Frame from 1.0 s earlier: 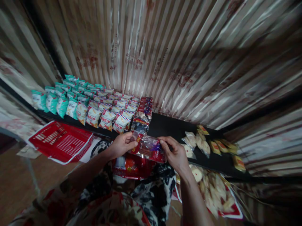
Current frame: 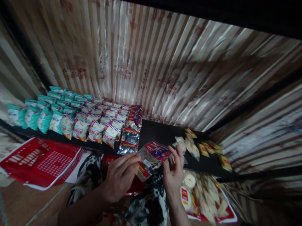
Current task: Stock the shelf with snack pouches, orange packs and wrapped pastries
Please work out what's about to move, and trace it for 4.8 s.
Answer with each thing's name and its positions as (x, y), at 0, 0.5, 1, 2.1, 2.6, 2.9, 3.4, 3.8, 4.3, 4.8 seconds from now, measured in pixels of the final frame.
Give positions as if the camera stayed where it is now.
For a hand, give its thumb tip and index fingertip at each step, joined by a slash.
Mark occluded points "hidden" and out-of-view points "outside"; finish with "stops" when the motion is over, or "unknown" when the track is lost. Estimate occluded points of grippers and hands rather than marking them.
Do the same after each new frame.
red and silver foil snack pouch: (134, 122) (134, 122) (134, 122) (134, 122) (134, 122) (134, 122) (134, 122) (134, 114) (149, 102) (138, 114)
red and silver foil snack pouch: (151, 158) (148, 153) (138, 132) (129, 127) (129, 127) (130, 127) (131, 125) (131, 124) (132, 125) (133, 131)
left hand: (134, 168)/(141, 167) (136, 168)/(142, 166) (133, 152)/(139, 146) (128, 148)/(131, 140) (131, 147)/(131, 136) (135, 145)/(132, 134) stops
right hand: (165, 156)/(170, 148) (163, 155)/(152, 153) (144, 135)/(145, 133) (135, 134)/(138, 128) (139, 133)/(140, 128) (142, 129)/(142, 126) (142, 119)/(141, 119) (140, 116)/(140, 119) (159, 105)/(157, 107) (149, 110)/(147, 113)

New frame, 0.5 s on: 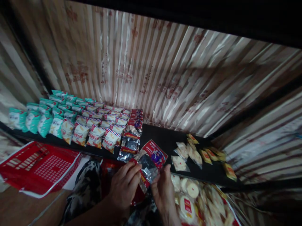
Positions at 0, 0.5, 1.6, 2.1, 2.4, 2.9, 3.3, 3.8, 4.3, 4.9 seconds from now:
red and silver foil snack pouch: (134, 128) (134, 128) (134, 128) (134, 128) (134, 128) (134, 128) (134, 119) (150, 108) (138, 119) (135, 123)
red and silver foil snack pouch: (149, 163) (139, 140) (129, 133) (129, 133) (130, 132) (132, 131) (132, 130) (132, 130) (133, 137) (133, 137)
left hand: (137, 177)/(142, 175) (134, 159)/(139, 153) (128, 154)/(131, 146) (131, 153)/(131, 142) (135, 151)/(132, 139) stops
right hand: (164, 163)/(153, 160) (145, 141)/(145, 138) (136, 139)/(139, 133) (139, 138)/(141, 134) (143, 134)/(142, 131) (143, 124)/(141, 124) (141, 121)/(141, 123) (160, 110)/(158, 112) (150, 115)/(148, 118) (145, 119)/(144, 120)

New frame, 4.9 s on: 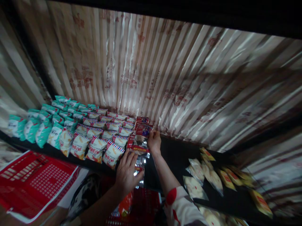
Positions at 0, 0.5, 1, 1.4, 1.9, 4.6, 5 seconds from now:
red and silver foil snack pouch: (141, 137) (139, 138) (137, 141) stops
white snack bag with striped edge: hidden hidden hidden hidden hidden (113, 204) (102, 221)
right hand: (152, 131)/(151, 132) (150, 131)/(149, 132) (147, 134)/(146, 131) (141, 136)/(142, 130) (134, 139)/(134, 135) (118, 204)/(118, 200) (111, 223)/(115, 207)

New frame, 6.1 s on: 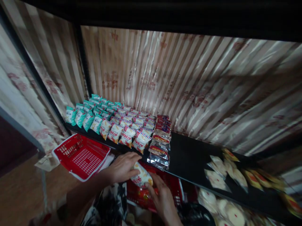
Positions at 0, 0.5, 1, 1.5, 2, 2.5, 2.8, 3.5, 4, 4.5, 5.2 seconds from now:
white snack bag with striped edge: (141, 175) (143, 159) (137, 151) (139, 148) (139, 148) (139, 147) (138, 147) (141, 145) stops
white snack bag with striped edge: (142, 141) (142, 141) (142, 141) (143, 137) (143, 137) (142, 136) (143, 135) (144, 134) stops
left hand: (138, 175)/(143, 163) (135, 166)/(134, 152) (131, 158)/(131, 148) (132, 154)/(133, 144) (133, 154)/(133, 144) (133, 154)/(133, 144) (133, 152)/(133, 143) (135, 151)/(135, 141) (136, 151)/(135, 141) (137, 151)/(137, 143) (128, 152)/(135, 147)
right hand: (146, 185)/(144, 175) (146, 170)/(146, 166) (137, 161)/(142, 156) (136, 156)/(145, 151) (136, 157)/(144, 150) (136, 156)/(145, 149) (137, 156)/(145, 149) (140, 155)/(147, 148) (140, 154)/(147, 147) (139, 154)/(148, 148) (138, 151)/(148, 146)

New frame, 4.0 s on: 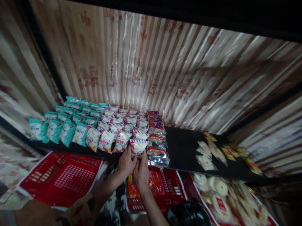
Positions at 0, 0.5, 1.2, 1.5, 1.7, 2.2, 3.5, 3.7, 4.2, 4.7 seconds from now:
white snack bag with striped edge: (138, 148) (139, 148) (138, 148) (139, 149) (139, 148) (139, 149) (144, 145) (144, 143) (143, 143) (140, 144)
left hand: (134, 156)/(131, 145) (135, 156)/(134, 147) (126, 160)/(132, 153) (131, 164)/(138, 158) (133, 164)/(139, 156) (132, 162)/(140, 155) (140, 157)/(147, 151) (140, 154)/(146, 148) (138, 153)/(143, 148) (134, 156)/(138, 150)
right hand: (139, 160)/(145, 150) (139, 160)/(147, 150) (137, 157)/(146, 148) (138, 160)/(146, 150) (141, 166)/(143, 155) (150, 127)/(148, 124) (152, 130)/(151, 124) stops

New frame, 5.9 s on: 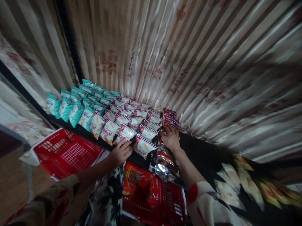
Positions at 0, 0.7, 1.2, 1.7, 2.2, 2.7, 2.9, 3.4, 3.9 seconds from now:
left hand: (129, 154)/(132, 152) (148, 156)/(153, 147) (144, 154)/(148, 144) (131, 156)/(130, 145) (127, 154)/(124, 143) (128, 152)/(124, 142) (128, 152)/(125, 142) (149, 170)/(155, 160) (162, 170)/(166, 157)

